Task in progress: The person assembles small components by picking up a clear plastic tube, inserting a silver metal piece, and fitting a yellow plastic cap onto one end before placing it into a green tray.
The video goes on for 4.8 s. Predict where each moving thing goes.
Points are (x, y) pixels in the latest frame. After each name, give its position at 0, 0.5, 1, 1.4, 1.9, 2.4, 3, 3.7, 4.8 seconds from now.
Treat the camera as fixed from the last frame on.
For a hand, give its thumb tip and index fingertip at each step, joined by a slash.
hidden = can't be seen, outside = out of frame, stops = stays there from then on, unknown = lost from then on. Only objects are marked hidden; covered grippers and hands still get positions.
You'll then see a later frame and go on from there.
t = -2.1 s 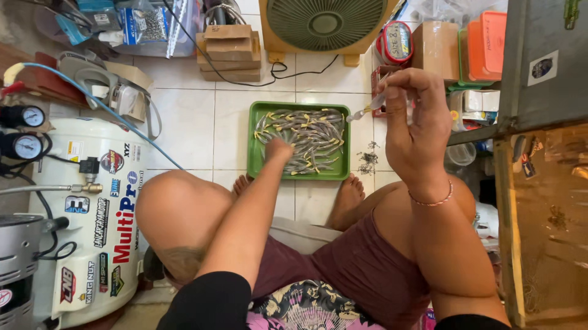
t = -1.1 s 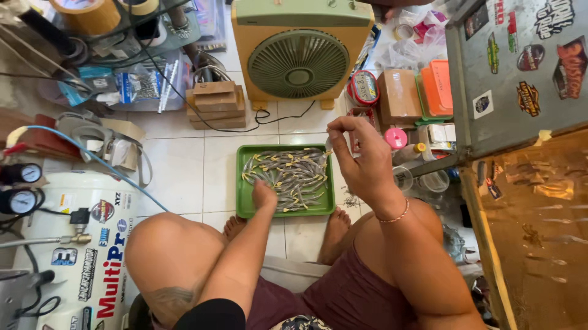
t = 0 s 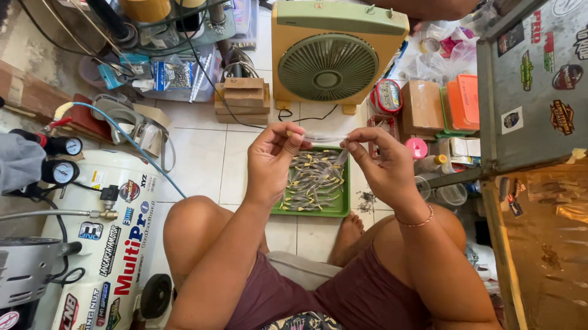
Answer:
translucent lure with yellow tip: (321, 138) (321, 142) (311, 145) (307, 152) (306, 149) (296, 145) (296, 138) (300, 134) (305, 135)
right hand: (348, 142)/(348, 137) (350, 142)/(349, 135) (329, 157)/(325, 154) (322, 163)/(320, 159) (319, 163)/(318, 159) (333, 153)/(330, 141) (444, 144)/(439, 142) (370, 201)/(369, 196) (372, 205)/(371, 204)

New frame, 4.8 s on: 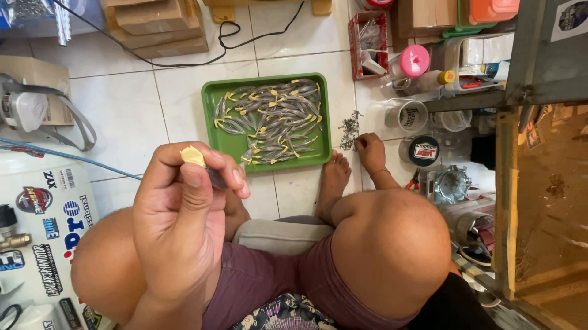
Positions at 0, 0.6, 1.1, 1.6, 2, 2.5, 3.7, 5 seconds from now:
translucent lure with yellow tip: (211, 174) (215, 175) (225, 193) (250, 215) (273, 212) (274, 209) (272, 223) (251, 217)
small metal hook: hidden hidden (368, 92) (304, 192) (286, 195) (285, 200) (287, 206) hidden
left hand: (194, 168)/(215, 167) (198, 169)/(213, 164) (209, 186)/(242, 175) (235, 215)/(246, 196) (260, 214)/(268, 200) (264, 214)/(273, 201) (265, 223)/(268, 221) (231, 222)/(242, 203)
right hand: (357, 141)/(356, 140) (362, 135)/(358, 133) (375, 101)/(375, 87) (316, 208)/(339, 158) (290, 202)/(312, 171) (287, 204)/(309, 185) (292, 209)/(325, 204) (254, 219)/(248, 192)

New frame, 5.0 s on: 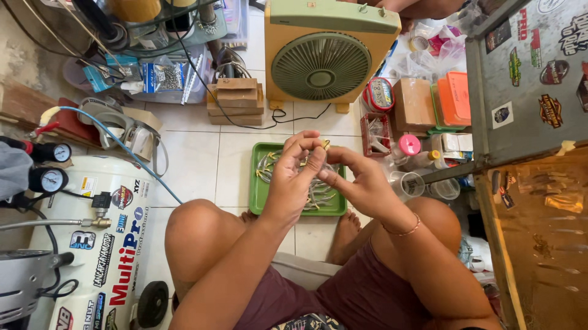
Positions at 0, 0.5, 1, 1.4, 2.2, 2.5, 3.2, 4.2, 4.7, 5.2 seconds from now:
translucent lure with yellow tip: hidden (388, 177) outside hidden hidden hidden hidden hidden hidden hidden
translucent lure with yellow tip: (323, 161) (477, 123) outside hidden hidden hidden hidden hidden hidden hidden
translucent lure with yellow tip: hidden hidden hidden hidden hidden hidden hidden hidden (311, 145) (333, 156)
left hand: (321, 148)/(323, 148) (289, 138)/(294, 131) (280, 138)/(284, 136) (284, 136)/(288, 134) (282, 137)/(287, 135) (282, 137)/(287, 135) (272, 135)/(276, 132) (281, 127)/(288, 125) (317, 153)/(319, 155) (325, 154)/(332, 172)
right hand: (321, 170)/(320, 154) (454, 136)/(448, 124) outside outside outside outside (464, 106)/(444, 111) (301, 178)/(303, 179) (322, 141)/(319, 136) (342, 151)/(341, 143)

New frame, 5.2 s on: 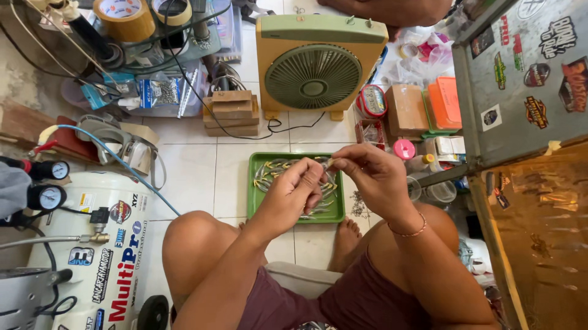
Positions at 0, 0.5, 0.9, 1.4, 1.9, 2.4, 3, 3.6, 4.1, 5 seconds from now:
translucent lure with yellow tip: (324, 167) (322, 164) (317, 163) (301, 165) (303, 158) (302, 159) (285, 156) (303, 150) (308, 152) (313, 151)
left hand: (316, 166)/(325, 183) (312, 164)/(323, 183) (318, 164)/(328, 167) (293, 149)/(305, 152) (290, 150)/(312, 149) (289, 150)/(305, 148) (282, 149)/(287, 151) (299, 148)/(306, 145) (304, 148)/(310, 148) (309, 148)/(316, 150)
right hand: (333, 161)/(332, 155) (338, 151)/(329, 144) (331, 155)/(327, 149) (309, 178)/(297, 175) (314, 173)/(302, 166) (320, 167)/(322, 181) (427, 143)/(419, 141) (372, 192)/(369, 188) (364, 184)/(362, 182) (358, 197)/(357, 197)

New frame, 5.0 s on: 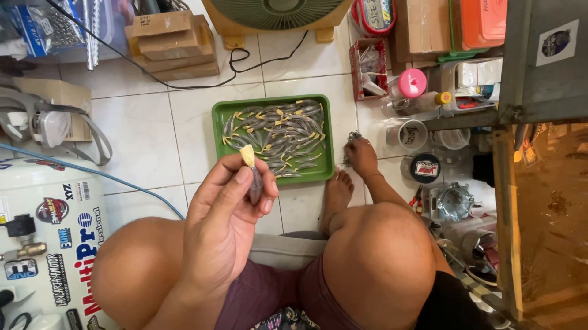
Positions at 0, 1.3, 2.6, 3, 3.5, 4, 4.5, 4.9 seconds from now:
translucent lure with yellow tip: (254, 176) (256, 190) (250, 239) (253, 232) (256, 237) (257, 229) (255, 236) (259, 230)
small metal hook: hidden hidden (262, 233) (249, 239) (255, 242) (255, 236) (253, 244) (262, 228)
left hand: (245, 175)/(259, 171) (251, 182)/(265, 180) (244, 233)/(255, 232) (241, 228)/(250, 232) (248, 234)/(251, 236) (244, 228)/(247, 237) (247, 236)/(254, 236) (243, 228)/(259, 229)
right hand: (349, 148)/(348, 147) (355, 122)/(357, 117) (266, 232)/(270, 236) (257, 234)/(255, 248) (265, 235)/(261, 250) (265, 232)/(258, 244) (265, 239)/(261, 258) (271, 226)/(266, 232)

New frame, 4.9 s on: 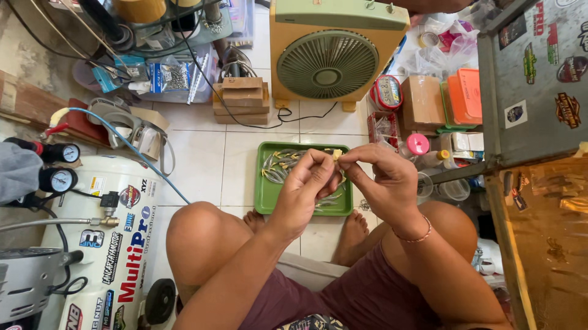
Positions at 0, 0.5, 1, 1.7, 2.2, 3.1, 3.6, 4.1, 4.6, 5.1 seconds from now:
small metal hook: (339, 159) (335, 160) (340, 159) (343, 155) (344, 152) (347, 152) (346, 155) (347, 153) stops
left hand: (326, 161)/(334, 166) (326, 160)/(329, 167) (334, 161)/(335, 164) (332, 161)/(334, 157) (332, 160)/(337, 158) (334, 160)/(335, 162) (336, 166)/(338, 167) (329, 160)/(332, 164) (330, 159)/(330, 166) (329, 149)/(328, 147)
right hand: (343, 161)/(343, 159) (339, 161)/(338, 163) (346, 158)/(344, 163) (344, 152)/(346, 149) (342, 153)/(346, 147) (349, 154)/(348, 150) (345, 158)/(352, 152) (333, 160)/(332, 156) (339, 156)/(341, 146) (350, 150)/(354, 138)

